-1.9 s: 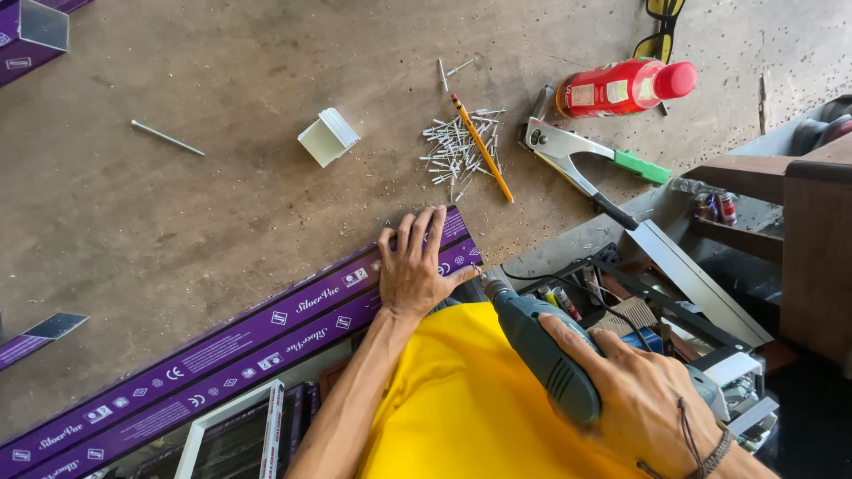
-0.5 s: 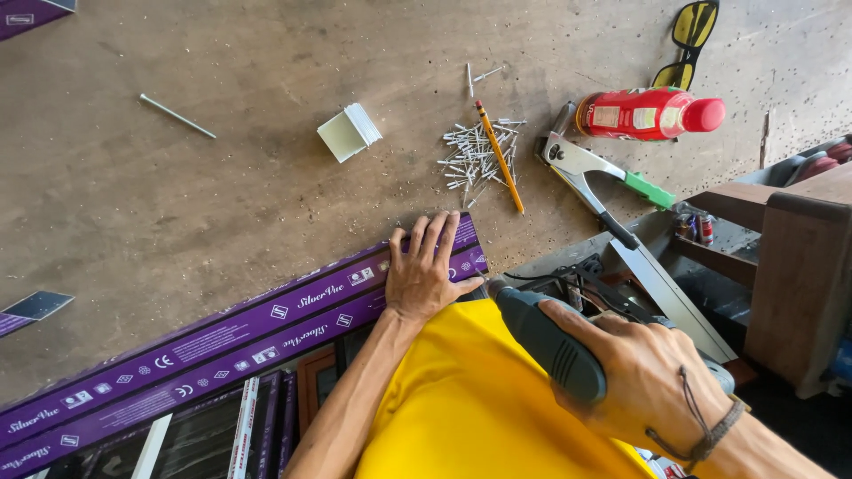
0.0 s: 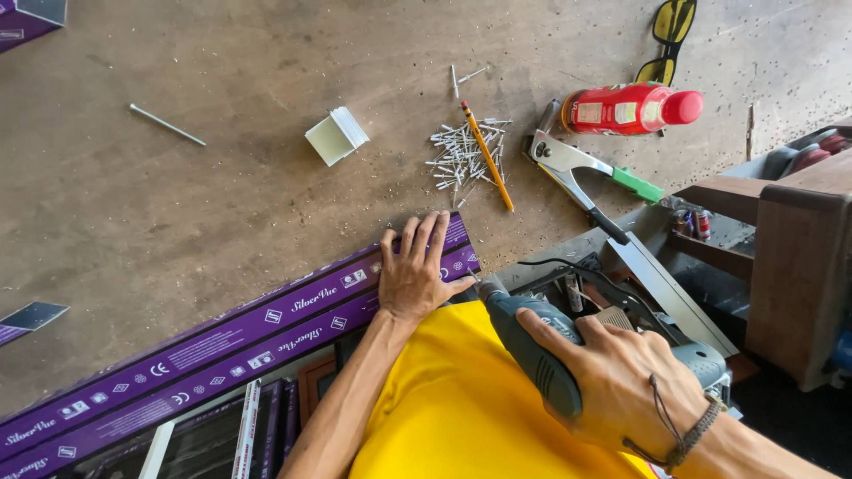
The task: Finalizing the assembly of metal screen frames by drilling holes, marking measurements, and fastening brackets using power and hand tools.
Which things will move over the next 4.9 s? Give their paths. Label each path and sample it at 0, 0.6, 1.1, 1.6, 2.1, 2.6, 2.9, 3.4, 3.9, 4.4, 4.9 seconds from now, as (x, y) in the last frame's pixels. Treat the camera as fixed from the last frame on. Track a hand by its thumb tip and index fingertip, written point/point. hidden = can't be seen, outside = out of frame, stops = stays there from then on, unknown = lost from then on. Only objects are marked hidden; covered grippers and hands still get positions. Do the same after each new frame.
dark teal power drill: (549, 353) (568, 351) (561, 333) (797, 315) (765, 99) (793, 119) stops
yellow pencil: (487, 157) (487, 157) (487, 157) (487, 157) (487, 157) (487, 157) (487, 157) (527, 181) (552, 179) (531, 185) (540, 192)
small metal angle bracket: hidden hidden hidden hidden hidden hidden (334, 140) (474, 232) (505, 218) (491, 231) (499, 244)
long purple-wrapped aluminum profile: (233, 335) (233, 335) (233, 335) (233, 335) (233, 335) (233, 335) (233, 335) (233, 335) (231, 360) (272, 377) (284, 386)
left hand: (475, 281)/(445, 215) (475, 282)/(445, 215) (477, 283)/(445, 216) (472, 277)/(513, 257) (438, 257)/(429, 234) (399, 175)/(327, 132) (353, 157)/(315, 114) (472, 202)/(471, 197) (449, 252)/(460, 218) (488, 275)/(515, 210) (493, 283)/(536, 223)
right hand: (554, 385)/(521, 306) (566, 376)/(509, 327) (549, 356)/(494, 319) (830, 355)/(820, 275) (717, 126)/(803, 87) (713, 173)/(737, 164) (508, 206)/(515, 185) (519, 221)/(509, 208) (527, 209)/(514, 221) (507, 220)/(495, 235) (515, 229)/(505, 244)

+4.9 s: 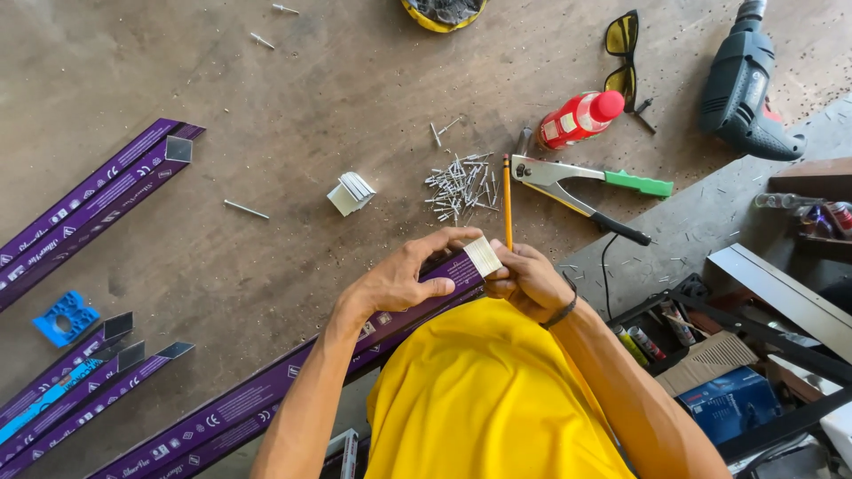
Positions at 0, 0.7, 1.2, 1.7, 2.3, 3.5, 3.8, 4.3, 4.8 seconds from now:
yellow pencil: (507, 206) (486, 225) (497, 226) (499, 225) (502, 224) (511, 237) (510, 237) (506, 235) (503, 235)
small metal angle bracket: (482, 257) (476, 265) (477, 267) (480, 270) (481, 271) (483, 278) stops
long purple-wrapped aluminum profile: (293, 373) (298, 366) (304, 365) (309, 364) (315, 362) (321, 370) (328, 367) stops
left hand: (455, 284)/(482, 229) (457, 285)/(481, 258) (456, 286)/(480, 257) (461, 288)/(482, 262) (464, 289)/(487, 261) (464, 300)/(485, 264) (466, 303)/(487, 274) stops
right hand: (493, 242)/(487, 256) (481, 264)/(496, 288) (485, 266)/(502, 291) (484, 273)/(499, 292) (483, 275)/(492, 292) (497, 277)/(499, 298) (489, 287)/(493, 304) stops

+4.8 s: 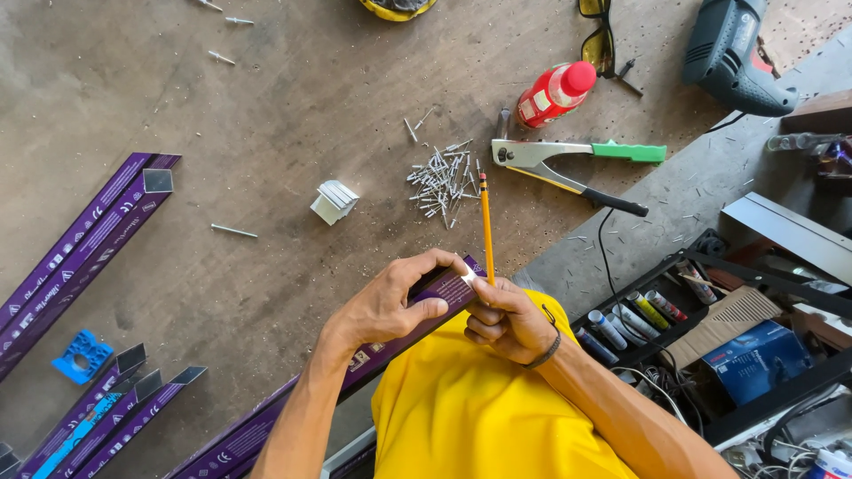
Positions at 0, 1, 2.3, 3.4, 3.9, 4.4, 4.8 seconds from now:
yellow pencil: (486, 229) (492, 231) (490, 231) (514, 234) (514, 237) stops

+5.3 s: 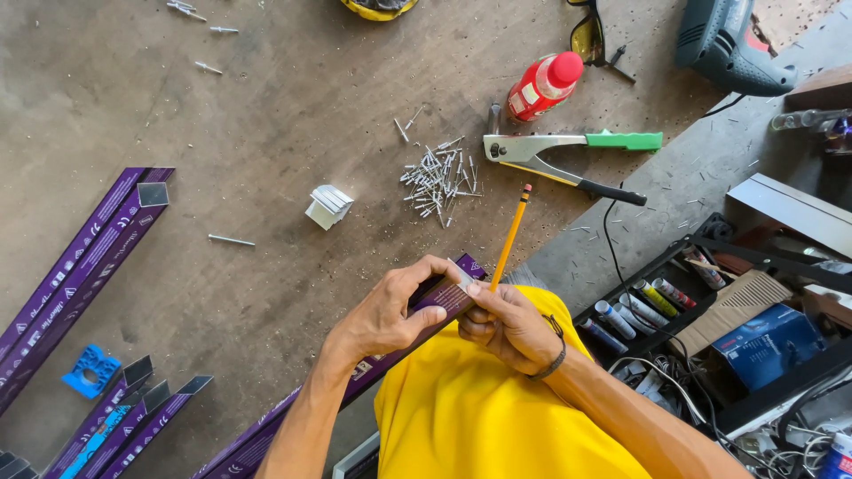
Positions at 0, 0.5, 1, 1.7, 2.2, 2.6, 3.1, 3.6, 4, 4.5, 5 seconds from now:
yellow pencil: (510, 238) (511, 239) (509, 240) (509, 242) (627, 249) (509, 320) (510, 319) (509, 315) (506, 318) (528, 320) (514, 319)
small metal angle bracket: (462, 279) (461, 283) (463, 283) (461, 293) (449, 269) (442, 260) stops
long purple-wrapped aluminum profile: (333, 386) (333, 389) (333, 387) (339, 392) (326, 385) (305, 383) (295, 387) (297, 390) (297, 387) stops
left hand: (444, 312)/(460, 284) (441, 312)/(456, 279) (442, 315)/(457, 285) (444, 324)/(460, 279) (435, 302)/(445, 254) (430, 292)/(442, 248) (429, 290)/(443, 250) (431, 292)/(445, 252) (433, 291)/(446, 252) (426, 286)/(440, 244) (428, 286)/(442, 246)
right hand: (470, 288)/(477, 303) (470, 289)/(478, 304) (469, 292)/(474, 301) (473, 294)/(479, 306) (568, 262)/(538, 269) (450, 302)/(438, 284) (450, 304)/(433, 289) (450, 302)/(434, 288) (447, 300)/(432, 288) (462, 308)/(445, 299) (459, 302)/(442, 294)

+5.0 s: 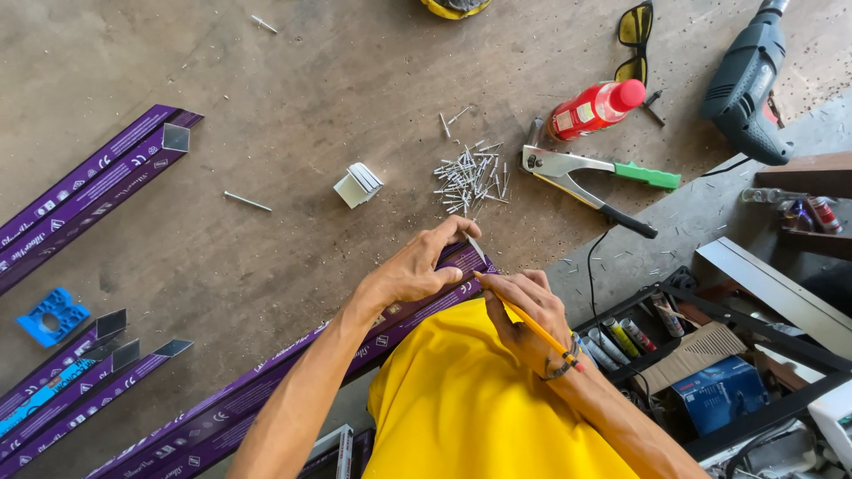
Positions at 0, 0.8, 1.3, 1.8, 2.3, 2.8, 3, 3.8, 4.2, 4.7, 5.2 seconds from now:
dark teal power drill: (744, 88) (744, 88) (744, 88) (744, 88) (744, 88) (744, 88) (744, 88) (831, 190) (613, 356) (571, 359) (562, 361)
yellow pencil: (530, 322) (542, 315) (521, 290) (528, 278) (560, 283) (549, 170) (513, 181) stops
small metal angle bracket: (477, 249) (474, 244) (471, 276) (493, 266) (513, 257) (513, 311) (501, 297) (489, 293) (485, 296) stops
long purple-wrapped aluminum profile: (290, 361) (302, 351) (353, 346) (331, 348) (287, 351) stops
left hand: (460, 275)/(481, 237) (456, 272)/(475, 230) (450, 300)/(469, 243) (440, 302)/(452, 228) (523, 296)/(487, 235) (524, 323)/(512, 300) (507, 307)/(499, 290) (493, 295)/(495, 292) stops
right hand: (490, 294)/(477, 283) (501, 291)/(482, 285) (481, 291)/(485, 282) (488, 290)/(502, 270) (519, 277)/(541, 267) (540, 212)/(561, 231) (577, 186)/(582, 166) (786, 187)/(817, 161) (638, 399)/(624, 324) (594, 402)/(582, 327) (586, 406)/(573, 331)

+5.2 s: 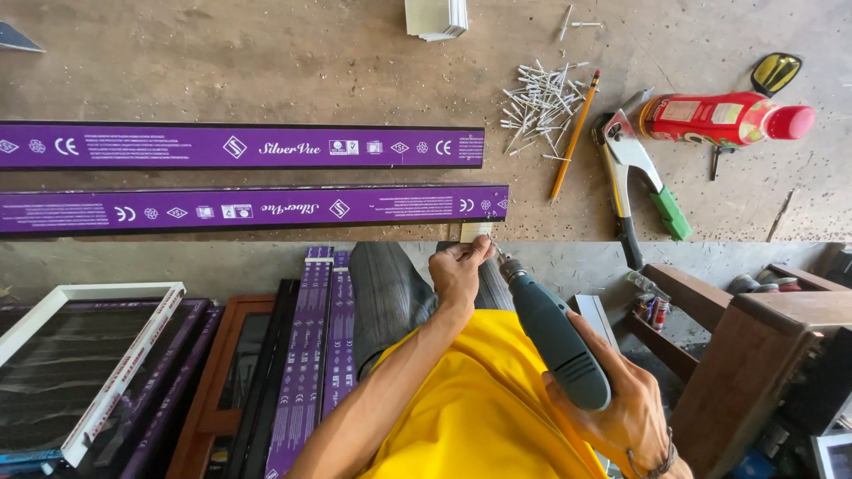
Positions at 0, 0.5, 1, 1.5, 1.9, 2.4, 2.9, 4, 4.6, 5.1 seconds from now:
dark teal power drill: (558, 338) (556, 316) (544, 308) (539, 317) (535, 326) (544, 318) (551, 314) (563, 314) (616, 337) (569, 326)
right hand: (545, 389)/(575, 315) (552, 360)/(560, 284) (554, 354)/(548, 273) (535, 368)/(546, 286) (543, 388)/(537, 292) (553, 378)/(535, 288) (553, 365)/(529, 282) (551, 355)/(524, 283) (612, 384)/(611, 300) (568, 371)/(568, 292)

